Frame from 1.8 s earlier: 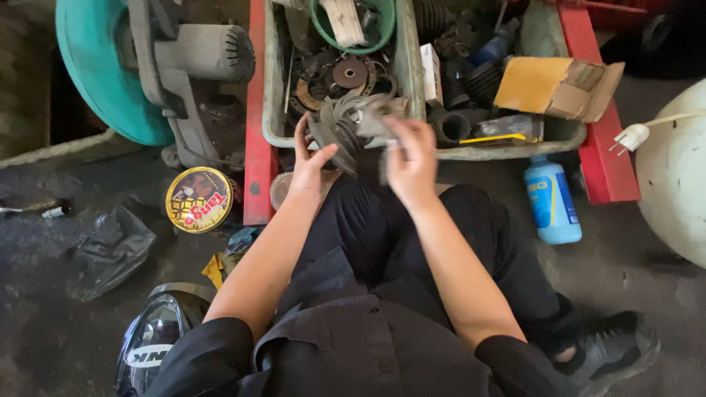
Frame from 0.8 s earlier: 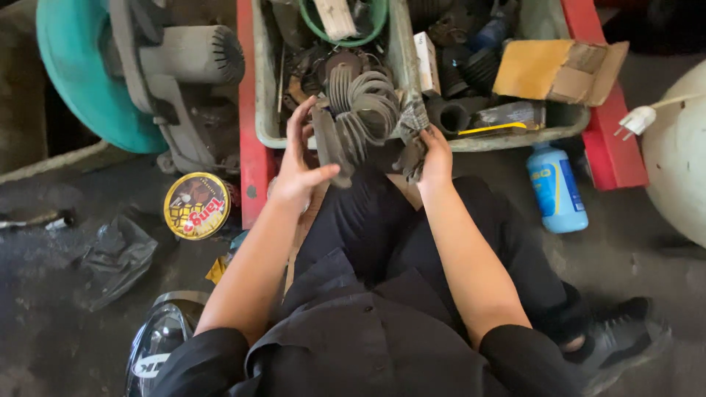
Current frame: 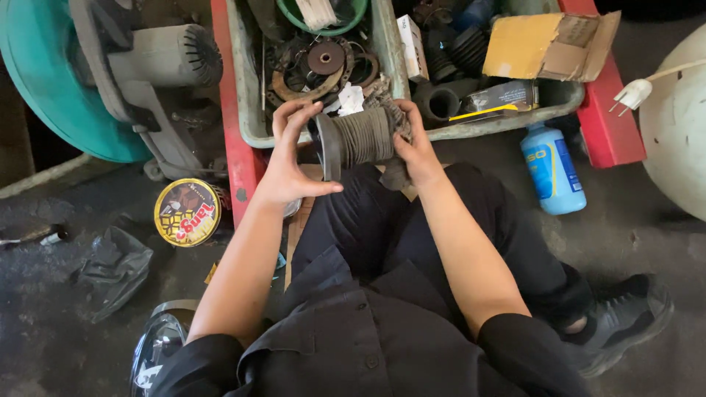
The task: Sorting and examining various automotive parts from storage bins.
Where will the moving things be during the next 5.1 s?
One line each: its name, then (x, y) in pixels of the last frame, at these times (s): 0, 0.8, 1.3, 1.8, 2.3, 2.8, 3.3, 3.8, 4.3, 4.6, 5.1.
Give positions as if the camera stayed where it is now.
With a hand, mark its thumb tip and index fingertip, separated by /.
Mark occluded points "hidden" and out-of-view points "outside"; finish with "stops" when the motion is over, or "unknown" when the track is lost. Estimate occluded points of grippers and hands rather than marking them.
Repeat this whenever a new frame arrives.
ribbed grey rubber boot: (355, 139) (361, 132) (358, 136) (358, 133) (343, 127) (359, 138) (353, 137) (359, 127) (353, 131) (326, 115) (329, 136)
dirty grey knitted rag: (397, 143) (414, 137) (416, 132) (402, 143) (423, 116) (399, 142) (403, 143) (440, 123) (410, 132) (397, 126) (369, 105)
left hand: (343, 191)/(317, 107) (327, 183)/(303, 97) (318, 181)/(306, 96) (329, 182)/(317, 97) (305, 175)/(282, 85) (329, 185)/(319, 97) (323, 185)/(308, 99) (313, 178)/(291, 91) (326, 173)/(307, 94) (278, 127)/(286, 108) (308, 145)/(298, 107)
right hand: (393, 136)/(392, 103) (419, 117)/(413, 97) (408, 132)/(419, 92) (396, 141)/(405, 97) (431, 123)/(443, 88) (397, 132)/(399, 105) (398, 132)/(405, 108) (438, 119)/(452, 99) (399, 135)/(413, 106) (393, 136)/(401, 114) (383, 136)/(370, 111)

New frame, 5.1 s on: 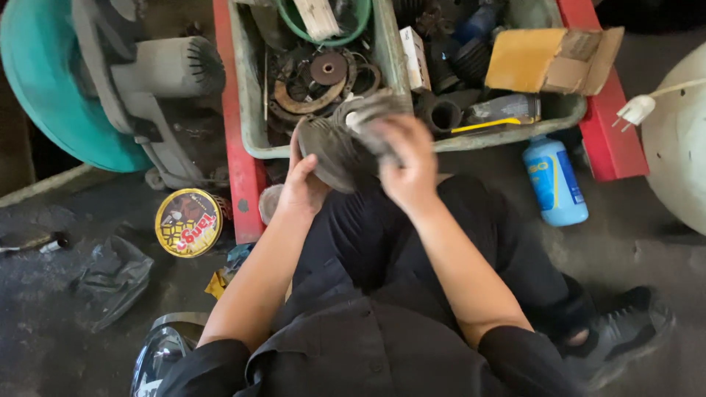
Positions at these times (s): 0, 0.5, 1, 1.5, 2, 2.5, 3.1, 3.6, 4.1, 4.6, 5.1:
ribbed grey rubber boot: (334, 149) (330, 136) (337, 130) (322, 114) (328, 119) (344, 147) (333, 131) (307, 112) (329, 140) (351, 127) (350, 146)
dirty grey knitted rag: (375, 119) (355, 141) (354, 124) (346, 141) (409, 149) (370, 126) (361, 118) (383, 118) (370, 119) (427, 116) (380, 125)
left hand: (313, 158)/(304, 119) (302, 149)/(295, 115) (342, 170)/(304, 116) (296, 144)/(276, 111) (290, 144)/(281, 112) (364, 186)/(321, 115) (349, 167)/(307, 98) (285, 131)/(248, 93) (332, 190)/(293, 97) (336, 188)/(294, 99) (349, 196)/(348, 136)
right hand: (388, 150)/(376, 126) (371, 177)/(349, 160) (373, 148)/(364, 118) (359, 176)/(333, 163) (422, 145)/(421, 125) (357, 129)/(350, 110) (366, 142)/(358, 124) (408, 138)/(403, 116) (393, 151)/(369, 119) (437, 122)/(445, 104) (388, 146)/(375, 122)

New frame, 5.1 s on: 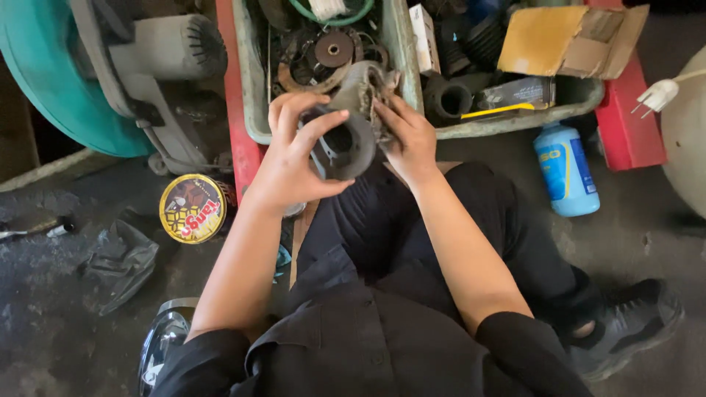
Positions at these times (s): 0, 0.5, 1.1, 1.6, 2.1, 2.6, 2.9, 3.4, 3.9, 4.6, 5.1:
ribbed grey rubber boot: (349, 127) (351, 119) (359, 100) (362, 123) (354, 116) (350, 116) (360, 111) (343, 121) (339, 109) (352, 131) (302, 112)
dirty grey knitted rag: (381, 105) (436, 82) (410, 120) (385, 108) (421, 100) (391, 106) (430, 98) (387, 107) (393, 137) (398, 125) (430, 106)
left hand: (347, 179)/(346, 115) (349, 180)/(335, 119) (350, 169)/(306, 97) (358, 175)/(332, 109) (356, 173)/(329, 102) (354, 173)/(313, 103) (355, 172)/(317, 97) (345, 173)/(295, 93) (277, 127)/(317, 99) (325, 148)/(305, 116) (317, 152)/(268, 87)
right hand: (389, 128)/(376, 102) (446, 104)/(455, 67) (424, 134)/(413, 99) (400, 128)/(383, 107) (439, 124)/(434, 79) (409, 134)/(393, 111) (436, 101)/(434, 89) (407, 132)/(391, 105) (401, 119)/(390, 115) (403, 117)/(397, 109) (441, 104)/(436, 95)

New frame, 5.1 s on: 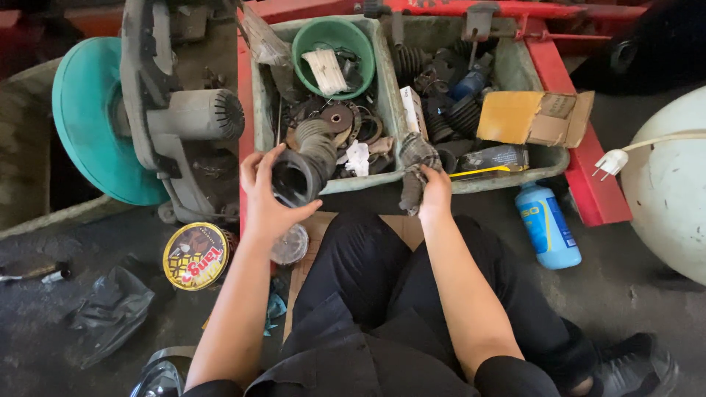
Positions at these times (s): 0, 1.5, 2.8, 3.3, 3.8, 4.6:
ribbed grey rubber boot: (303, 168) (369, 185) (439, 151) (437, 138) stops
dirty grey knitted rag: (416, 165) (379, 215) (468, 151) (469, 84) (449, 99) (414, 124)
left hand: (317, 202)/(279, 146) (369, 224)/(390, 158) (268, 191)/(240, 167) stops
right hand: (425, 164)/(421, 157) (369, 190)/(366, 177) (435, 148)/(472, 148) (460, 84)/(472, 85) (441, 113)/(440, 103) (418, 106)/(424, 98)

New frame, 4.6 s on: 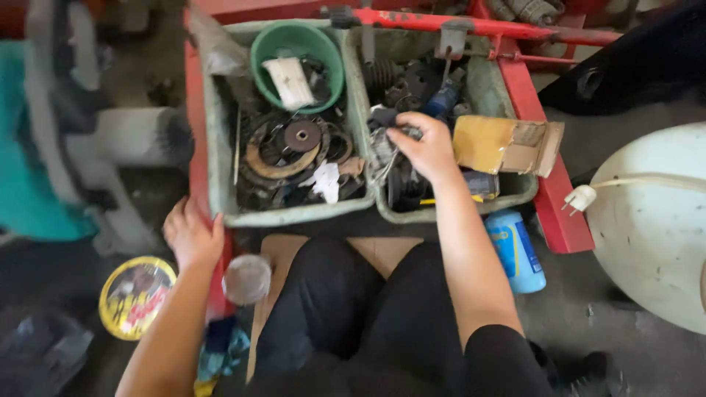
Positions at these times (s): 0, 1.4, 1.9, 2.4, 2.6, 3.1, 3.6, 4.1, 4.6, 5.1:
dirty grey knitted rag: (386, 152) (280, 316) (422, 209) (424, 151) (419, 152) (424, 145) (366, 216) (354, 270) (402, 252) (439, 204)
small dark cloth scrap: hidden hidden hidden hidden hidden (421, 106) (332, 170) (173, 356) (186, 375) (186, 375)
left hand: (221, 215)/(189, 197) (239, 320)/(227, 311) (376, 179)/(371, 172) (387, 141)/(393, 128) (384, 142)/(394, 130) (378, 138)/(386, 119) (335, 167)/(331, 149) (179, 339)/(175, 320) (192, 333)/(185, 324) (356, 193)/(349, 179)
right hand: (390, 133)/(397, 123) (270, 303)/(265, 291) (426, 192)/(425, 174) (427, 128)/(425, 119) (419, 130)/(413, 122) (420, 118)/(422, 105) (357, 192)/(343, 168) (348, 239)/(336, 221) (405, 218)/(399, 201) (445, 170)/(446, 152)

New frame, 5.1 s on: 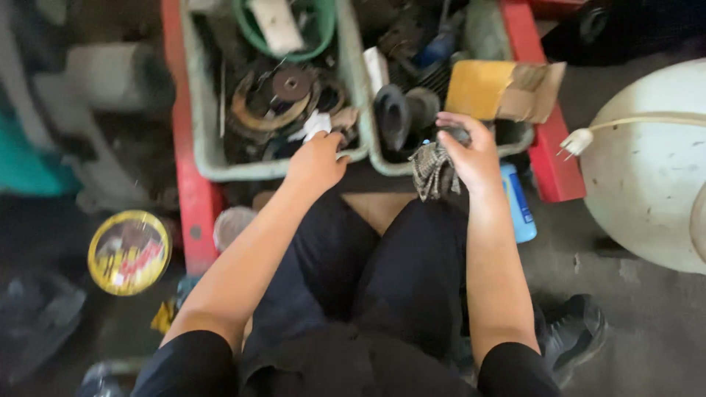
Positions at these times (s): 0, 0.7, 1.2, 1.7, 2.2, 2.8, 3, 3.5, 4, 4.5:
dirty grey knitted rag: (434, 170) (406, 96) (397, 94) (397, 89) (357, 165) (304, 245) (312, 239) (346, 199) (409, 162) (405, 157)
small black scrap: hidden hidden hidden hidden (346, 133) (127, 319) (138, 335) hidden hidden hidden
left hand: (347, 159)/(339, 145) (361, 108)/(356, 82) (356, 114)/(360, 84) (359, 111)/(360, 82) (336, 159)/(338, 130) (131, 332)/(113, 313) (138, 352)/(117, 332) (205, 280)/(187, 262) (263, 156)/(256, 136) (290, 149)/(276, 131)
right hand: (441, 134)/(442, 115) (405, 63)/(406, 54) (403, 65)/(411, 59) (404, 66)/(400, 57) (349, 171)/(336, 142) (310, 238)/(292, 223) (313, 232)/(297, 216) (355, 189)/(354, 176) (416, 162)/(429, 148) (394, 170)/(413, 148)

